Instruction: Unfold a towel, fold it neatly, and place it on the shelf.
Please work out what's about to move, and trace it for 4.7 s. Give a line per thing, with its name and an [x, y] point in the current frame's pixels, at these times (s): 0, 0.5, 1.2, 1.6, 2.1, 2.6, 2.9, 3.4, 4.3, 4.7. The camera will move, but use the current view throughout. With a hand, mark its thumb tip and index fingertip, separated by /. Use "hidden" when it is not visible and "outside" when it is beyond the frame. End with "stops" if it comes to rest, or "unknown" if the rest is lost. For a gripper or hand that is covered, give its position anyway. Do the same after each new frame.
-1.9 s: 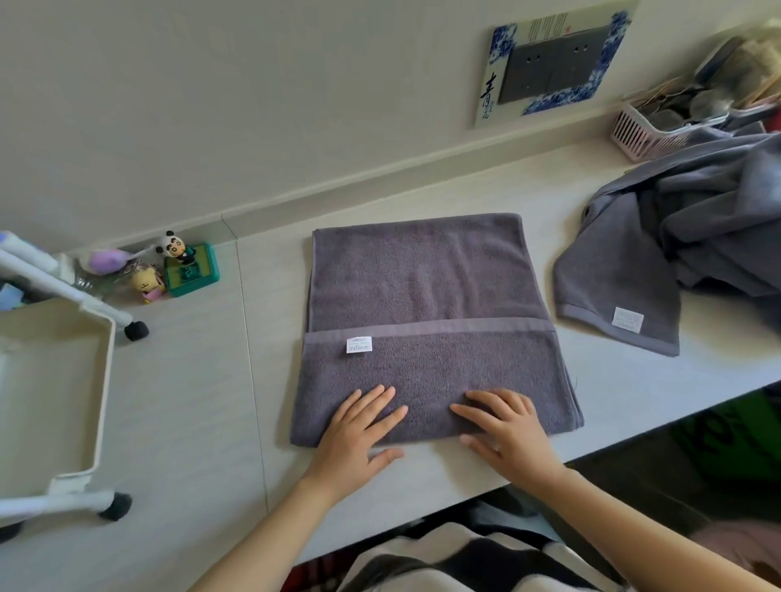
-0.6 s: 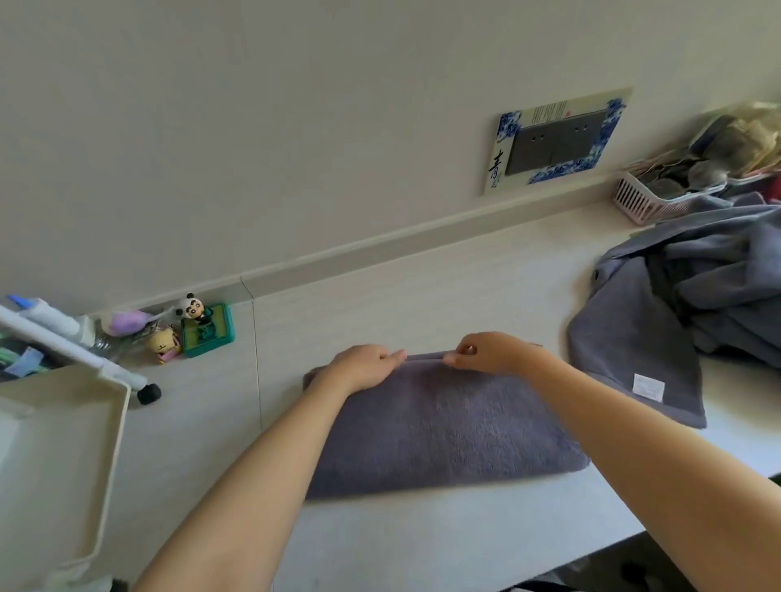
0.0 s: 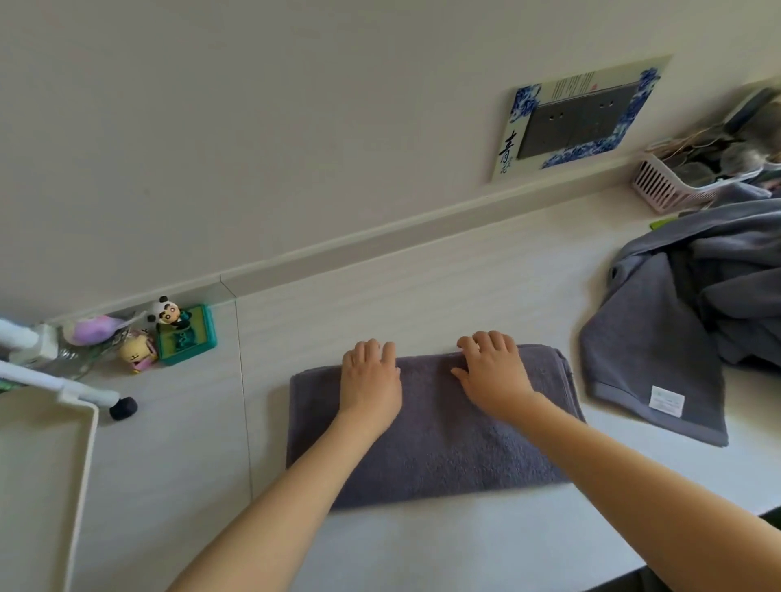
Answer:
gray-purple towel: [432, 425] [431, 427] [453, 424] [476, 444] [527, 438] [527, 407] [545, 410] [521, 407] [519, 413] [456, 440]
left hand: [396, 363]/[388, 351] [369, 392]/[355, 370] [334, 403]/[318, 412] [403, 387]/[362, 373] [549, 376]/[511, 349] [605, 387]/[578, 350] [535, 387]/[526, 359] [527, 397]/[503, 364] [499, 410]/[458, 405] [419, 443]/[413, 440]
right hand: [454, 363]/[463, 345] [492, 372]/[497, 347] [422, 408]/[424, 378] [442, 401]/[433, 381] [611, 406]/[570, 406] [635, 393]/[589, 401] [581, 402]/[579, 393] [565, 407]/[551, 377] [558, 411]/[582, 402] [495, 428]/[490, 423]

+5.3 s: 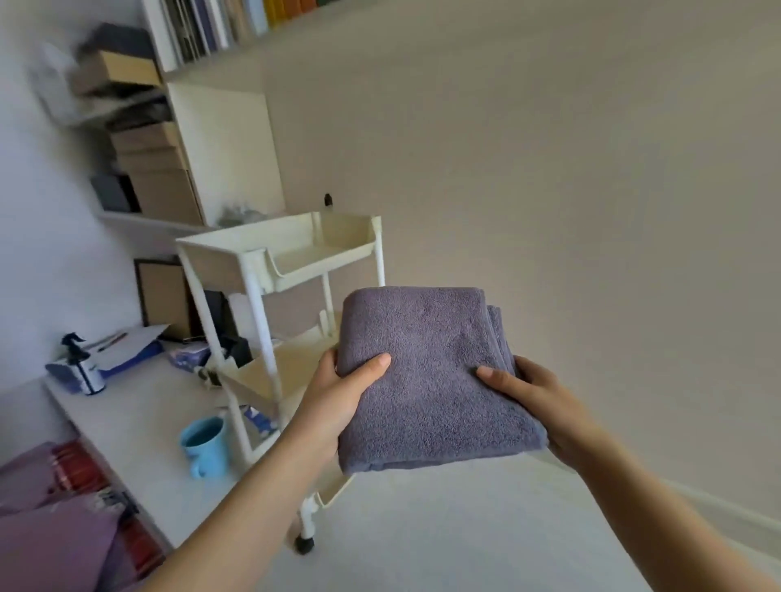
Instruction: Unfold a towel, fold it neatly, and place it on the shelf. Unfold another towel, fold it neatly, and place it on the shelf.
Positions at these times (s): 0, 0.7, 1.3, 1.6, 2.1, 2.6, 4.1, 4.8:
gray-purple towel: [430, 376] [306, 194] [301, 225] [301, 225] [299, 229] [301, 237] hidden hidden
left hand: [388, 355]/[365, 343] [280, 175]/[218, 174] [278, 200]/[257, 174] [275, 194]/[263, 189] [263, 196]/[263, 205] [265, 211]/[262, 213] outside outside
right hand: [472, 374]/[474, 366] [351, 190]/[354, 170] [343, 207]/[345, 190] [351, 199]/[352, 189] [354, 192]/[354, 185] [361, 216]/[356, 213] outside unknown

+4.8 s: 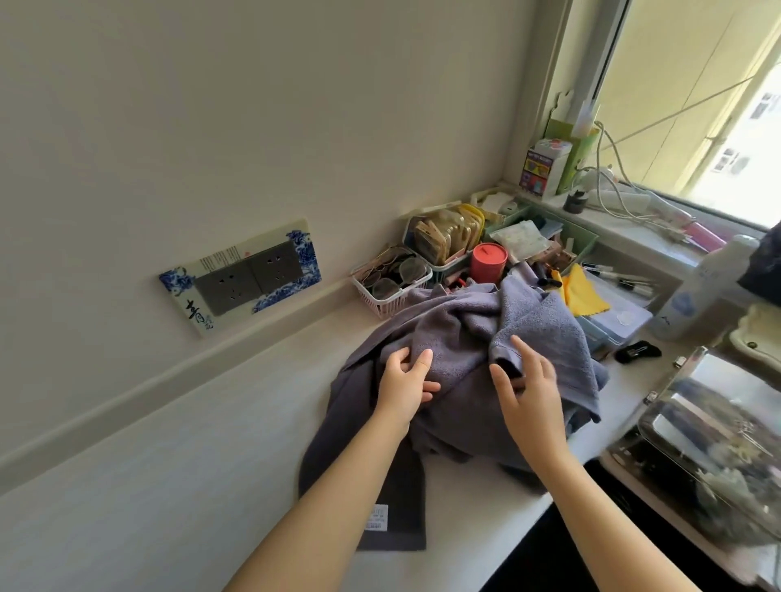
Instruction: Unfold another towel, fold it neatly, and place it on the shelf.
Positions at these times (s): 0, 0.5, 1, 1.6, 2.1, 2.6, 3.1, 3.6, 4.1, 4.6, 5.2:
gray-purple towel: [433, 360] [388, 357] [153, 504] outside outside outside outside [145, 587] [241, 586] [272, 544] [342, 456]
left hand: [428, 349]/[415, 347] [331, 304]/[343, 311] outside unknown
right hand: [493, 367]/[511, 336] [453, 333]/[453, 319] [185, 418]/[185, 405] outside [38, 476]/[63, 441] [219, 466]/[201, 456] [338, 447]/[326, 427] [361, 422]/[367, 425] [324, 396]/[327, 423] [350, 391]/[351, 428] [464, 343]/[455, 366]

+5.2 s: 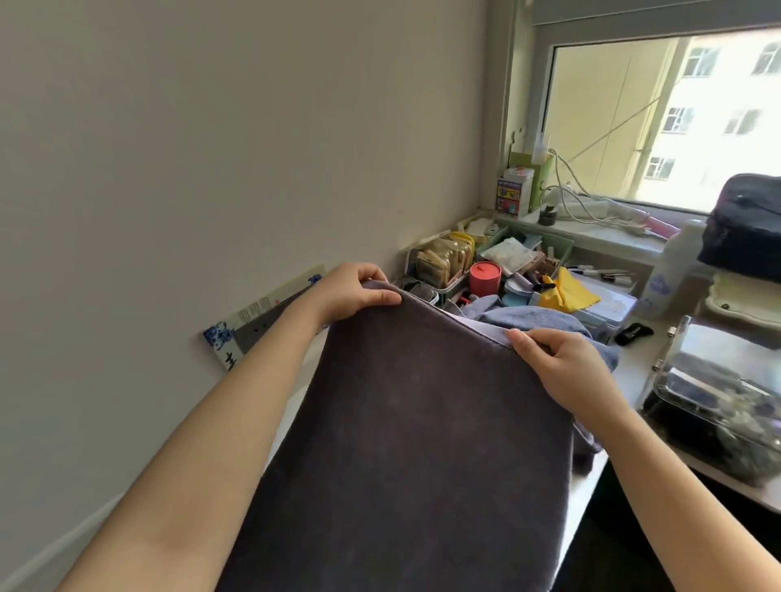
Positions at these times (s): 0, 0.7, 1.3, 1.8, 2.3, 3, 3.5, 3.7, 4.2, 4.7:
gray-purple towel: [409, 464] [474, 451] [397, 514] [397, 514] [397, 514] [264, 582] outside outside outside outside
left hand: [399, 295]/[389, 295] [456, 296]/[449, 289] [363, 442]/[367, 433] outside outside outside outside outside outside outside
right hand: [509, 328]/[504, 351] [533, 330]/[538, 332] [412, 423]/[411, 413] outside outside outside outside outside outside outside

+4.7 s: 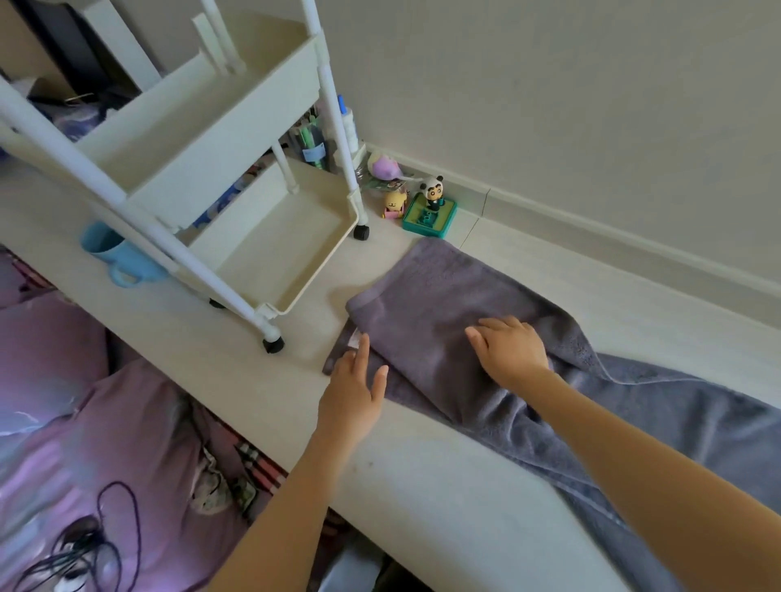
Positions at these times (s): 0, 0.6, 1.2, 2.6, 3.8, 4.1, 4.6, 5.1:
gray-purple towel: [580, 409] [597, 435] [610, 507] [639, 484] [639, 484] [639, 484] [666, 481] [636, 476]
left hand: [383, 365]/[363, 329] [382, 410]/[371, 374] [402, 441]/[394, 424] [437, 426]/[441, 375] outside outside outside outside
right hand: [470, 327]/[474, 326] [449, 434]/[455, 412] [502, 488]/[536, 475] [514, 478]/[549, 452] outside outside outside outside

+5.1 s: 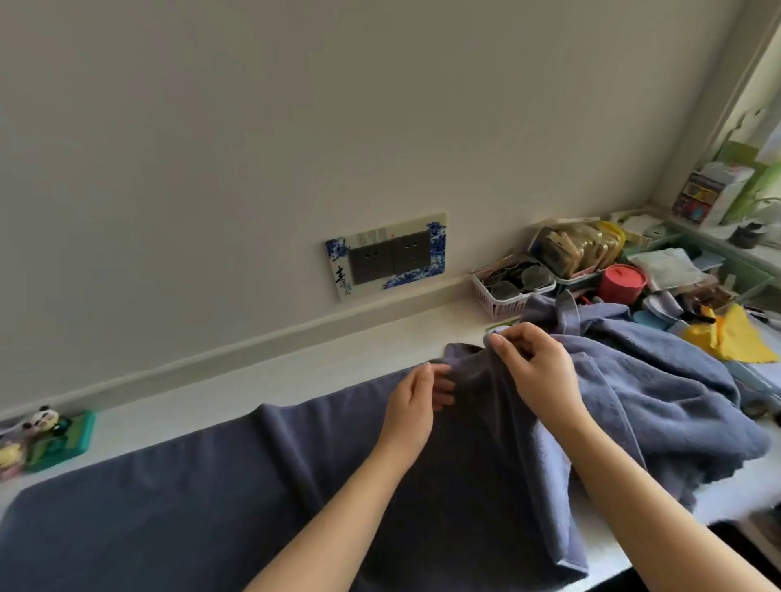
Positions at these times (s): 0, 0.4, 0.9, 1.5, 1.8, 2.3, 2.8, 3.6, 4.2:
gray-purple towel: [348, 482] [308, 529] [322, 540] [312, 516] [297, 518] [265, 532] [263, 552] [317, 529] [299, 520]
left hand: [424, 362]/[454, 370] [203, 465]/[253, 459] [204, 550]/[220, 544] [182, 543]/[211, 531] [171, 529]/[206, 519] outside outside outside outside
right hand: [491, 337]/[495, 342] [242, 454]/[241, 463] [241, 524]/[229, 518] [191, 547]/[176, 543] [192, 505]/[187, 525] outside outside [94, 515]/[108, 513] [64, 489]/[73, 487]

